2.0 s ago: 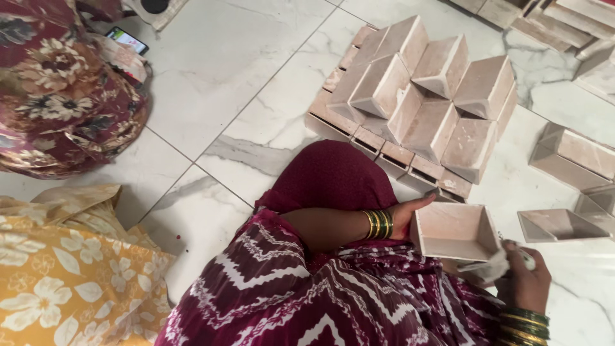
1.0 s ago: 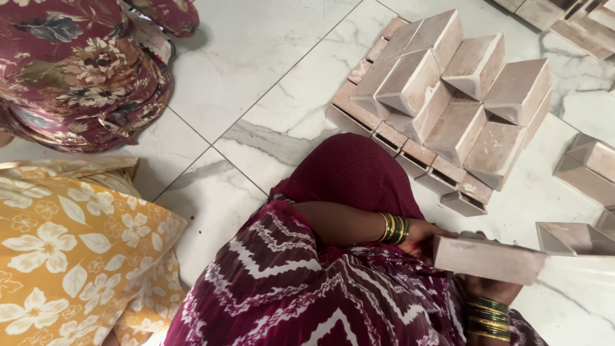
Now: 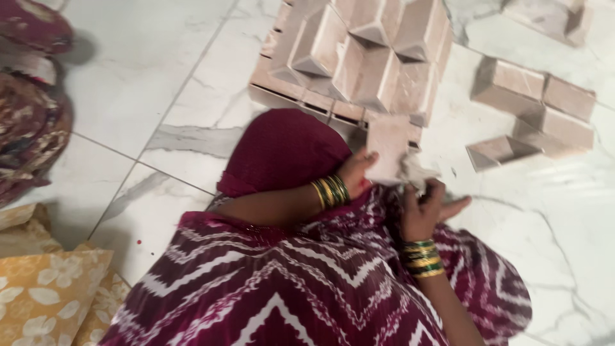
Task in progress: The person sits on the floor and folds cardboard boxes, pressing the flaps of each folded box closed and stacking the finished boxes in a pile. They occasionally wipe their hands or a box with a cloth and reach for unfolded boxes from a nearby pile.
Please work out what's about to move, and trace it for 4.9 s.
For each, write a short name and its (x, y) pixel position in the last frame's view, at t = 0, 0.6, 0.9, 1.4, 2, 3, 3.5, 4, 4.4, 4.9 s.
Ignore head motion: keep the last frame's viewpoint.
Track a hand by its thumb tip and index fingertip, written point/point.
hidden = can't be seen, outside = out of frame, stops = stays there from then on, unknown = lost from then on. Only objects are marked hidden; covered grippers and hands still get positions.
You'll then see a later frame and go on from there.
pinkish-beige triangular box: (388, 149) (405, 197) (400, 160) (415, 178) (364, 68) (357, 65) (360, 68) (360, 68) stops
crumpled off-white cloth: (416, 172) (437, 180) (415, 210) (412, 217) (381, 203) (375, 207) (381, 209) stops
left hand: (377, 155)/(385, 152) (385, 185)/(394, 181) (367, 153)/(379, 155) (388, 188)/(389, 165) (354, 76)/(334, 62) (350, 79)/(324, 71) (361, 84)/(331, 73) (341, 100)/(363, 69) (334, 101)/(368, 71) (338, 93)/(364, 67)
right hand: (414, 187)/(429, 180) (461, 191)/(458, 174) (432, 181)/(438, 187) (414, 184)/(407, 184) (382, 189)/(387, 202) (374, 198)/(378, 209) (378, 200)/(386, 212) stops

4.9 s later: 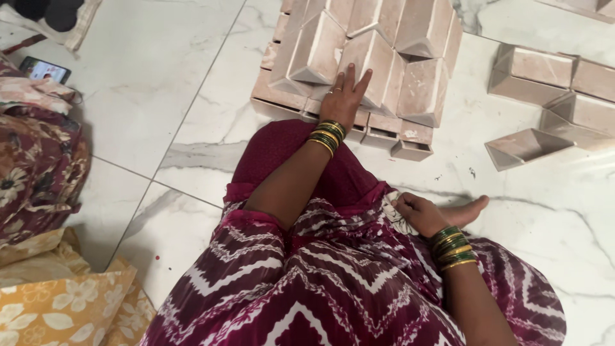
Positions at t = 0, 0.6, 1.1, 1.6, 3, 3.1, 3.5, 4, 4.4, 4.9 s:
pinkish-beige triangular box: (528, 149) (528, 149) (528, 149) (528, 149) (528, 149) (528, 149) (528, 149) (514, 158) (471, 161) (431, 180)
crumpled off-white cloth: (396, 212) (396, 214) (397, 214) (397, 215) (410, 180) (394, 173) (474, 187) (483, 184) (450, 203) (429, 216)
left hand: (345, 97)/(369, 68) (347, 94)/(371, 64) (344, 93)/(372, 63) (344, 92)/(372, 63) (410, 191)/(417, 192) (408, 190)/(418, 198) (404, 193)/(413, 196) (414, 193)/(424, 197) (419, 162)/(429, 176) (421, 168)/(427, 160)
right hand: (394, 203)/(401, 213) (394, 205)/(401, 215) (395, 205)/(402, 215) (395, 206)/(402, 215) (415, 191)/(422, 180) (406, 192)/(410, 177) (477, 175)/(486, 171) (506, 172)/(511, 172) (463, 191)/(473, 184) (435, 212)/(438, 206)

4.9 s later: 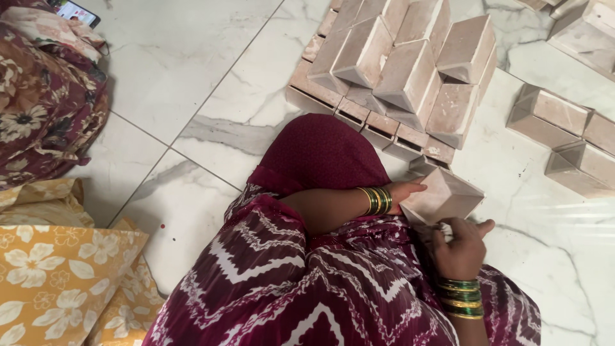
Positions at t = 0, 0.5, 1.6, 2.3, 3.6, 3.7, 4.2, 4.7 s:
crumpled off-white cloth: (434, 232) (457, 242) (430, 242) (422, 245) (428, 248) stops
left hand: (429, 185)/(434, 178) (431, 190)/(419, 171) (438, 190)/(429, 174) (437, 192)/(428, 177) (441, 200)/(440, 178) (444, 199)/(444, 175) (443, 200)/(440, 178) (432, 197)/(431, 178)
right hand: (441, 228)/(445, 223) (471, 233)/(467, 231) (429, 232)/(429, 227) (426, 238)/(426, 236) (425, 242)/(425, 238) (421, 242)/(421, 236) (418, 244)/(415, 235) (425, 241)/(426, 234)

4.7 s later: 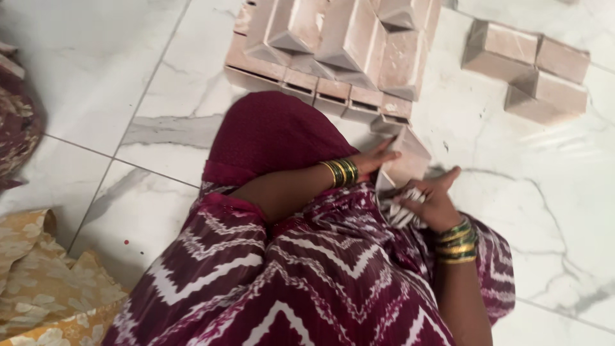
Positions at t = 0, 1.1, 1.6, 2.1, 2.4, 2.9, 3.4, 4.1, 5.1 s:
pinkish-beige triangular box: (404, 161) (388, 138) (389, 151) (404, 170) (392, 191) (393, 126) (386, 37) (382, 43) (384, 43)
crumpled off-white cloth: (404, 206) (386, 179) (399, 197) (419, 209) (420, 227) (412, 187) (393, 180) (388, 183) (385, 187)
left hand: (400, 155)/(398, 136) (390, 158)/(383, 113) (370, 161)/(403, 154) (378, 159)/(385, 119) (362, 196)/(393, 163) (382, 136)/(378, 117) (396, 47)/(362, 33) (393, 51)/(360, 39) (394, 51)/(363, 45)
right hand: (400, 199)/(400, 192) (399, 176)/(397, 166) (427, 163)/(431, 157) (435, 180)/(419, 166) (439, 183)/(433, 165) (442, 155)/(430, 162) (413, 150)/(406, 155) (402, 155)/(393, 156) (395, 160)/(388, 160)

